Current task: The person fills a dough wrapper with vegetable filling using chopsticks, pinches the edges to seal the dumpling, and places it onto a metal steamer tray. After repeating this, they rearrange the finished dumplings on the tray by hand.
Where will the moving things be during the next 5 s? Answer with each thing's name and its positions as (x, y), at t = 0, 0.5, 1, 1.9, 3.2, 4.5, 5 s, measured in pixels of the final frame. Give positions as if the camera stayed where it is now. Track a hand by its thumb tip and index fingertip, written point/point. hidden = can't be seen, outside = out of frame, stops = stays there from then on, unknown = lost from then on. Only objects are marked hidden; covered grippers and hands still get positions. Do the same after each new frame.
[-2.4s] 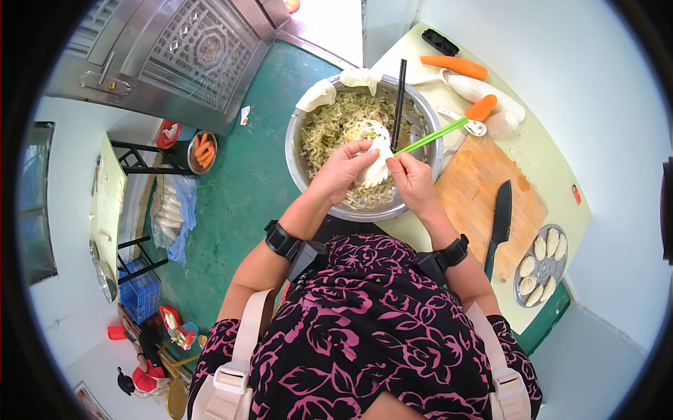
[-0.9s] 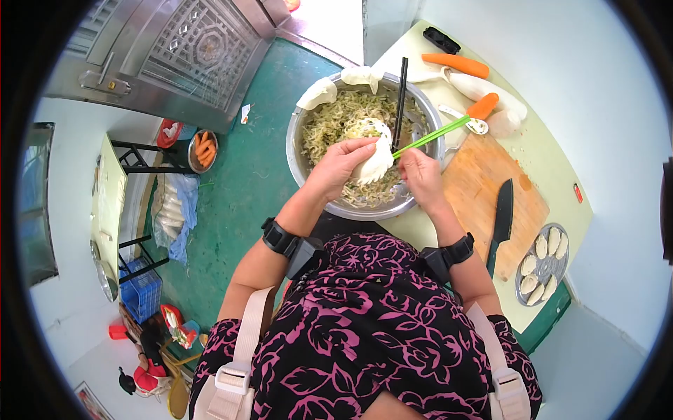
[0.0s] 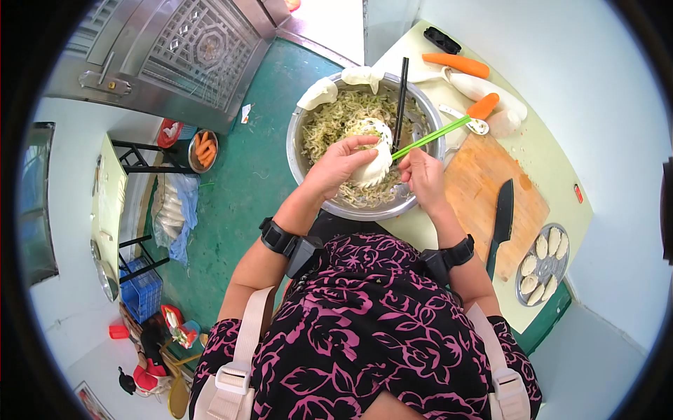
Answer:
pleated dumpling: (374, 166) (375, 174) (370, 172) (371, 174) (359, 166) (451, 168) (567, 273)
left hand: (374, 151)/(381, 146) (381, 162)/(387, 161) (376, 158)/(382, 158) (377, 162)/(380, 162) (347, 156)/(353, 147) (424, 154)/(422, 142) (522, 217)/(522, 212)
right hand: (402, 153)/(402, 167) (389, 159)/(393, 169) (403, 152)/(398, 158) (399, 161)/(400, 173) (358, 170)/(360, 156) (444, 173)/(446, 160) (566, 270)/(565, 270)

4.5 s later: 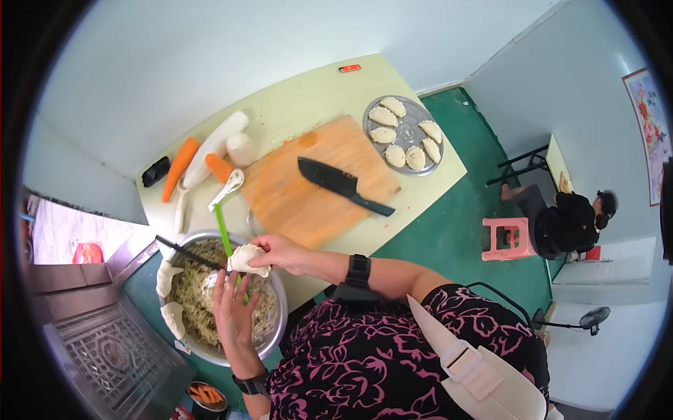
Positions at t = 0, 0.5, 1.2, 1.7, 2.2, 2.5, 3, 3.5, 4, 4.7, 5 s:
pleated dumpling: (247, 259) (415, 115) (403, 108) (408, 107) stops
left hand: (227, 286)/(223, 271) (315, 199)/(314, 188) (335, 182)/(333, 176) (343, 177)/(342, 172) (345, 172)/(343, 166) (341, 175)/(340, 170) (340, 174)/(342, 168) (341, 175)/(343, 167) (318, 192)/(320, 184) (224, 335)/(222, 326) (171, 348)/(179, 348)
right hand: (251, 265)/(244, 252) (417, 112)/(418, 111) (406, 103)/(411, 106) (419, 104)/(421, 104) (405, 112)/(413, 103) unknown

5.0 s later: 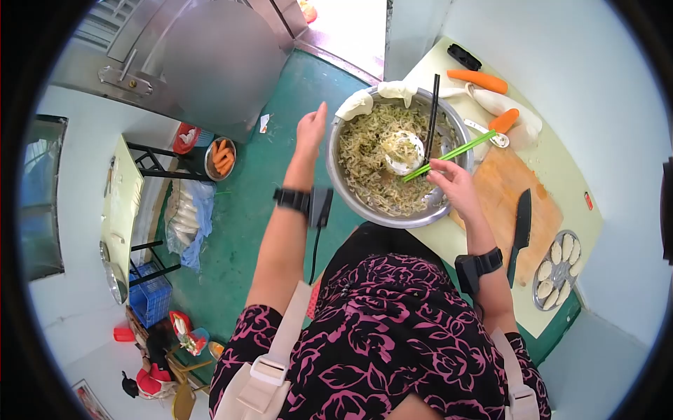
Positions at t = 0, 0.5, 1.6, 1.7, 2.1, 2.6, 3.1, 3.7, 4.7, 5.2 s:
dough wrapper: (354, 105) (353, 99) (397, 146) (402, 157) (404, 141) (401, 141) (398, 141) (375, 140) (363, 145) (326, 164)
left hand: (327, 107)/(323, 116) (349, 93)/(342, 90) (376, 137)/(387, 130) (381, 136)/(400, 142) (393, 113)/(400, 117) (397, 113)/(401, 117) (379, 138)/(382, 125) (328, 113)/(392, 105) (335, 149)/(359, 129) (293, 152)/(321, 147)
right hand: (432, 176)/(431, 164) (430, 171)/(427, 163) (430, 119)/(416, 127) (425, 120)/(413, 131) (428, 110)/(413, 121) (431, 108)/(408, 120) (420, 121)/(422, 126) (390, 100)/(398, 103) (427, 132)/(417, 141) (469, 134)/(470, 135)

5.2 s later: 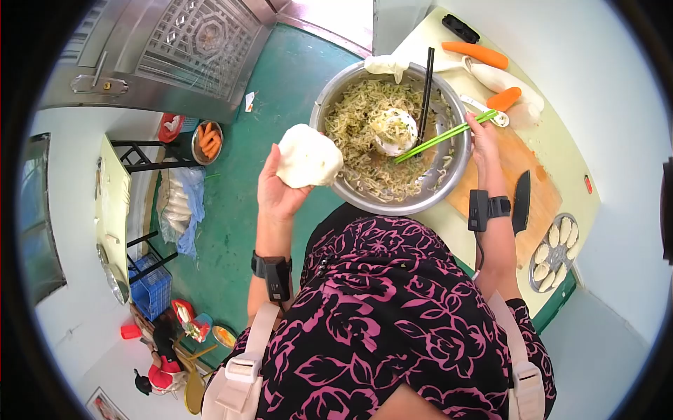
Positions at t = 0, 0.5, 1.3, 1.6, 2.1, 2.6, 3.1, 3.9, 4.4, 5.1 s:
dough wrapper: (308, 156) (296, 150) (294, 172) (304, 174) (301, 174) (298, 169) (320, 140) (347, 127) (346, 131) (300, 160)
pair of green chopsticks: (446, 135) (435, 153) (367, 145) (364, 125) (384, 106) (403, 115) (442, 107) (429, 130) (419, 134) (394, 128)
left hand: (271, 146)/(302, 136) (261, 148)/(289, 133) (254, 167)/(290, 149) (259, 166)/(300, 151) (259, 166)/(300, 152) (256, 164)/(293, 148) (269, 138)/(316, 117) (326, 118)/(345, 109) (314, 124)/(341, 112) (263, 161)/(291, 141)
right hand: (467, 113)/(467, 114) (443, 157)/(440, 151) (393, 158)/(383, 150) (387, 131)/(382, 123) (402, 103)/(400, 104) (420, 106)/(419, 108) (471, 101)/(466, 101) (462, 111)/(459, 107) (453, 119)/(449, 116) (404, 125)/(400, 122)

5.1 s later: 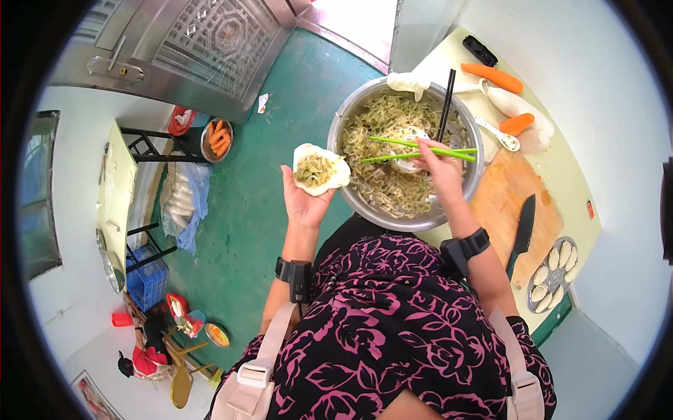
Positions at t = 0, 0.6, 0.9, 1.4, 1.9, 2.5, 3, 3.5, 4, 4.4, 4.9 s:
dough wrapper: (319, 170) (322, 169) (323, 166) (345, 146) (352, 144) (362, 150) (366, 151) (366, 152) (354, 153) (353, 157) (368, 157)
pair of green chopsticks: (421, 151) (419, 144) (436, 149) (462, 140) (437, 160) (449, 163) (440, 165) (449, 158) (472, 151) (484, 141) (501, 135)
left hand: (281, 167)/(311, 150) (284, 167)/(316, 151) (285, 163)/(317, 146) (303, 142)/(343, 126) (338, 140)/(349, 129) (345, 141)/(359, 134) (330, 139)/(364, 130) (327, 141)/(366, 130) (314, 140)/(357, 131) (314, 141)/(357, 136) (327, 137)/(373, 136)
right hand: (423, 145)/(419, 141) (429, 138)/(425, 136) (451, 143)/(447, 142) (490, 141)/(485, 138) (457, 153)/(452, 151) (474, 158)/(470, 154) (463, 159)/(460, 155) (474, 154)/(469, 149) (494, 150)/(490, 147) (490, 138)/(489, 134) (494, 128)/(494, 128)

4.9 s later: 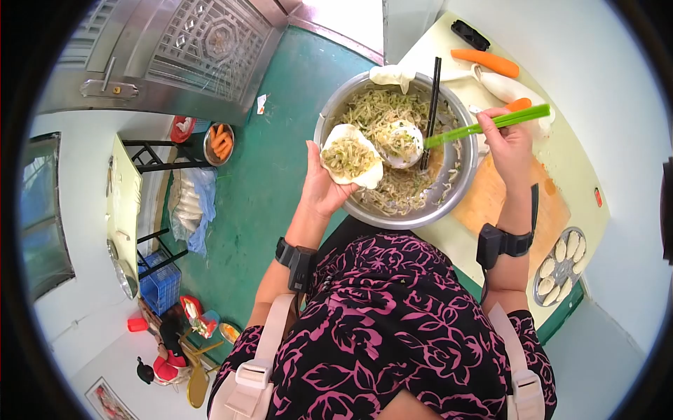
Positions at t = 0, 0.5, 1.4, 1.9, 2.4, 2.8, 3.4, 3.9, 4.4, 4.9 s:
dough wrapper: (350, 157) (372, 158) (387, 166) (384, 168) (397, 157) (403, 172) (403, 182) (395, 177) (400, 170) (395, 166)
pair of green chopsticks: (486, 126) (495, 133) (454, 120) (442, 115) (449, 114) stops
left hand: (307, 141)/(355, 135) (331, 136)/(376, 137) (384, 157)/(394, 149) (381, 158)/(390, 151) (387, 141)/(405, 135) (393, 150)/(415, 147) (399, 168)/(414, 161) (390, 161)/(411, 154) (391, 152)/(412, 147) (393, 149)/(407, 140)
right hand: (480, 117)/(481, 117) (493, 121)/(493, 125) (449, 105)/(460, 108) (440, 101)/(457, 87) (434, 179)/(439, 162) (427, 195)/(432, 184) (420, 193)/(422, 191) (417, 206)/(417, 196) (408, 206)/(413, 195) (407, 182)/(412, 172)

